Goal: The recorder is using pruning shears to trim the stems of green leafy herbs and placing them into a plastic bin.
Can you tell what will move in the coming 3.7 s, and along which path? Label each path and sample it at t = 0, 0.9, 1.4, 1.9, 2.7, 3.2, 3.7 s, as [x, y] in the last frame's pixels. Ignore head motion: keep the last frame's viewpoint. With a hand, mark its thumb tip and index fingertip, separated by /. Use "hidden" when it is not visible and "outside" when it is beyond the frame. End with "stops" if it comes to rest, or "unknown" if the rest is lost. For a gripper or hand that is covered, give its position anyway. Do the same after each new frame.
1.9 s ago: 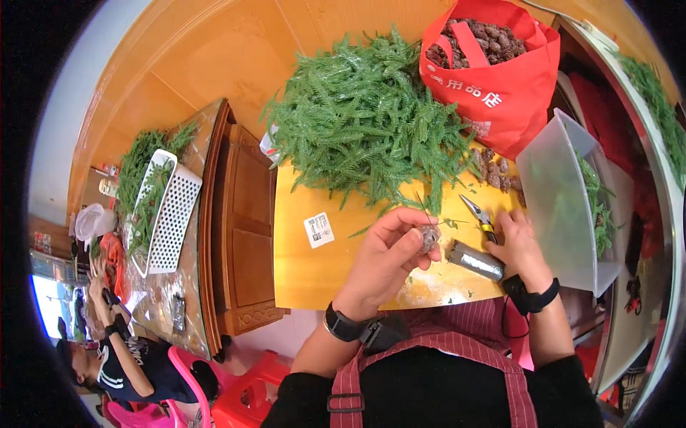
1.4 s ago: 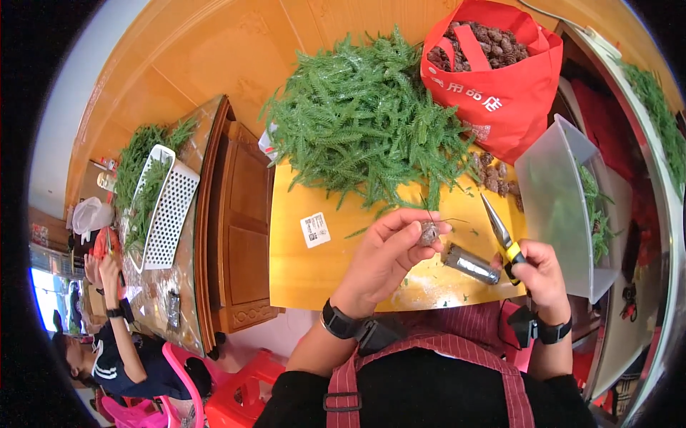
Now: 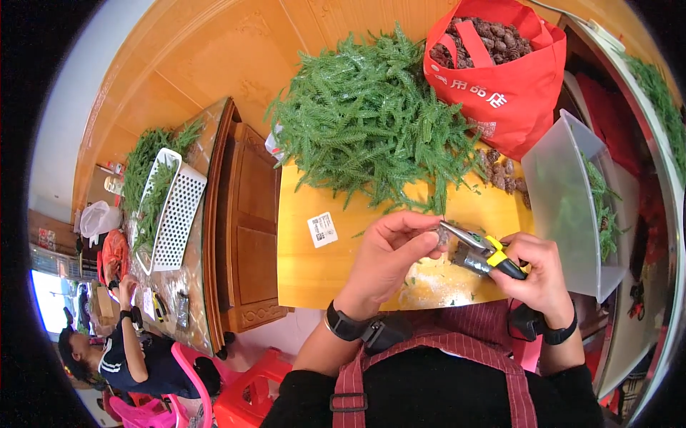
yellow and black needle-nose pliers: [491, 251] [489, 245] [497, 233] [482, 217] [494, 217] stops
small wired pine cone: [438, 239] [437, 222] [417, 220] [431, 232] [471, 230] [464, 259] [466, 256]
green fir sprig: hidden hidden [409, 244] [409, 244] [408, 240] [435, 227] [438, 231]
left hand: [428, 237]/[434, 218] [431, 226]/[433, 210] [429, 228]/[415, 204] [436, 242]/[423, 220] [410, 255]/[394, 246] [419, 239]/[419, 230] [435, 253]/[426, 229]
right hand: [496, 277]/[515, 270] [494, 273]/[510, 268] [500, 256]/[514, 256] [481, 246]/[481, 226] [483, 225]/[476, 214] [464, 265]/[457, 249] [468, 263]/[465, 245]

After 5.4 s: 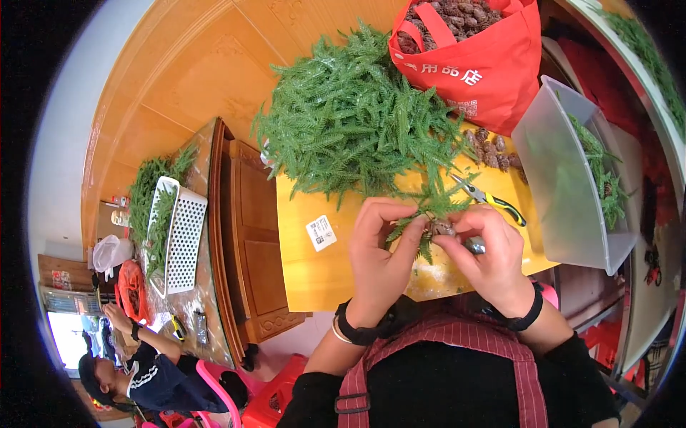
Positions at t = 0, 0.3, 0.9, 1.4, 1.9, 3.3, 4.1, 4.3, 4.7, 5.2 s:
yellow and black needle-nose pliers: [485, 199] [485, 199] [485, 199] [485, 201] [493, 204] [460, 188] [497, 184] [483, 218] [473, 236] [478, 239]
small wired pine cone: [441, 229] [447, 224] [451, 234] hidden hidden hidden [420, 274] [401, 273] [389, 268] [393, 266]
green fir sprig: [431, 217] [436, 216] [443, 225] [434, 230] [417, 246] [431, 259] [431, 257] [408, 259] [393, 255] [398, 256]
left hand: [418, 222]/[411, 212] [428, 226]/[421, 216] [439, 243]/[434, 229] [426, 245]/[418, 239] [410, 259]/[405, 250] [436, 269]/[429, 257] [424, 270]/[416, 255] [403, 265]/[393, 252] [393, 260]/[383, 246] [395, 260]/[386, 246]
right hand: [440, 241]/[459, 224] [443, 237]/[470, 210] [449, 242]/[478, 212] [502, 226]/[511, 204] [517, 229]/[518, 218] [443, 247]/[455, 226] [516, 233]/[478, 203] [494, 256]/[497, 234] [484, 275]/[494, 246] [489, 274]/[498, 249]

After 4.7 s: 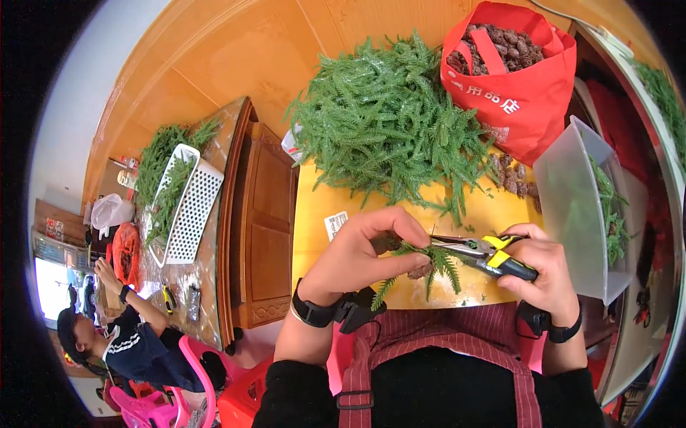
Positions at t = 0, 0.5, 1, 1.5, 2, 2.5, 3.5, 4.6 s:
yellow and black needle-nose pliers: [493, 251] [498, 255] [499, 255] [499, 250] [504, 243] [510, 250] [506, 244] [501, 244]
green fir sprig: [432, 257] [435, 257] [434, 252] [419, 245] [436, 227] [439, 226] [433, 223] [422, 225]
left hand: [422, 263]/[416, 248] [424, 263]/[419, 249] [426, 261]/[420, 246] [429, 250]/[423, 237] [436, 246]/[434, 217] [445, 253]/[446, 212] [447, 237]/[450, 206] [430, 220]/[426, 213]
right hand: [498, 289]/[508, 264] [503, 289]/[512, 267] [501, 287]/[517, 266] [501, 280]/[516, 264] [501, 269]/[524, 265] [506, 273]/[530, 266] [503, 270]/[523, 265] [504, 278]/[514, 267]

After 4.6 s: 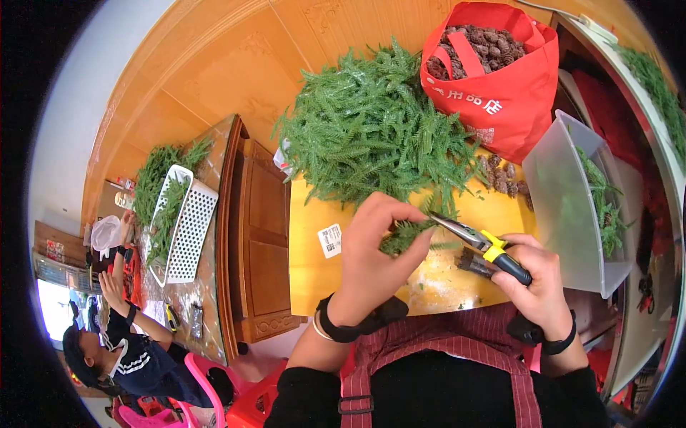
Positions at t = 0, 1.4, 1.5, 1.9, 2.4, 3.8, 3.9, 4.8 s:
green fir sprig: [408, 233] [416, 264] [414, 266] [411, 240] [408, 242] [411, 259] [410, 262] [410, 268]
left hand: [417, 228]/[411, 222] [425, 247]/[425, 231] [424, 248]/[424, 234] [424, 244]/[418, 231] [417, 239]/[410, 229] [419, 243]/[417, 237] [421, 243]/[420, 239] [426, 255]/[426, 244]

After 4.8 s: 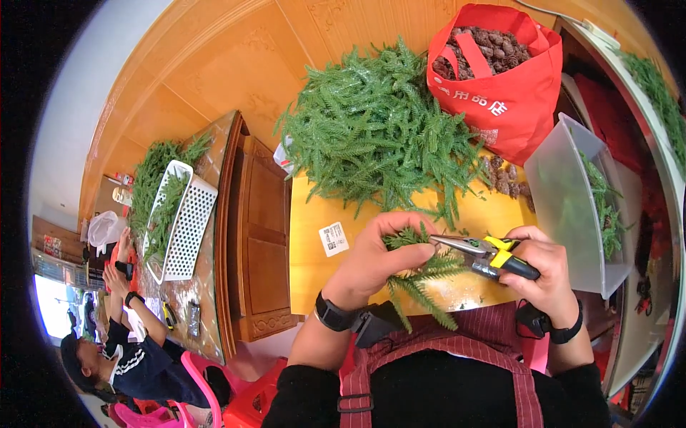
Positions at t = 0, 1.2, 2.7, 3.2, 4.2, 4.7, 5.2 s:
green fir sprig: [416, 265] [412, 264] [417, 267] [410, 245] [413, 268] [409, 246] [417, 266]
left hand: [432, 253]/[431, 242] [425, 243]/[427, 239] [433, 251]/[430, 244] [432, 245]/[427, 238] [428, 260]/[427, 251] [425, 233]/[427, 227] [435, 255]/[431, 245]

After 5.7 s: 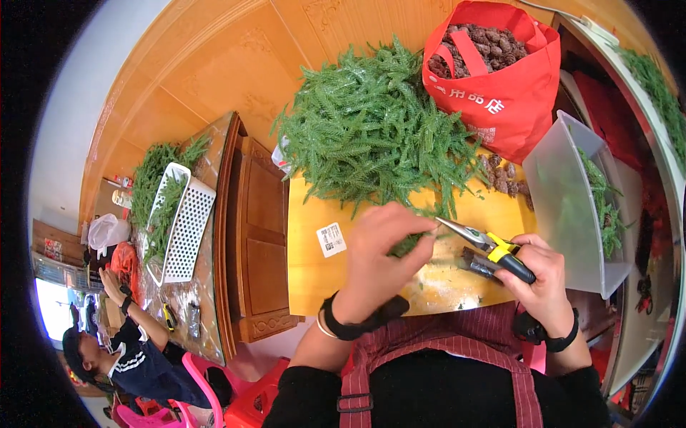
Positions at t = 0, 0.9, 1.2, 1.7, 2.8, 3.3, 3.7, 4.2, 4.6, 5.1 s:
yellow and black needle-nose pliers: [494, 247] [491, 249] [490, 247] [493, 250] [494, 275] [490, 287] [497, 305] [491, 308] [497, 310] [492, 305]
green fir sprig: [407, 244] [409, 247] [411, 248] [412, 246] [423, 243] [422, 249] [421, 268] [421, 264] [426, 262] [420, 263]
left hand: [427, 236]/[427, 228] [432, 240]/[435, 229] [426, 230]/[428, 222] [432, 237]/[426, 226] [429, 254]/[431, 231] [430, 259]/[428, 245] [427, 279]/[429, 265] [430, 277]/[433, 253] [435, 272]/[434, 253] [423, 273]/[414, 263]
right hand: [496, 278]/[513, 270] [496, 278]/[504, 270] [489, 277]/[500, 271] [496, 280]/[503, 272] [516, 277]/[512, 302] [510, 274]/[518, 303] [538, 293]/[541, 315] [529, 301]/[536, 330] [538, 306]/[537, 344] [523, 330]/[506, 347]

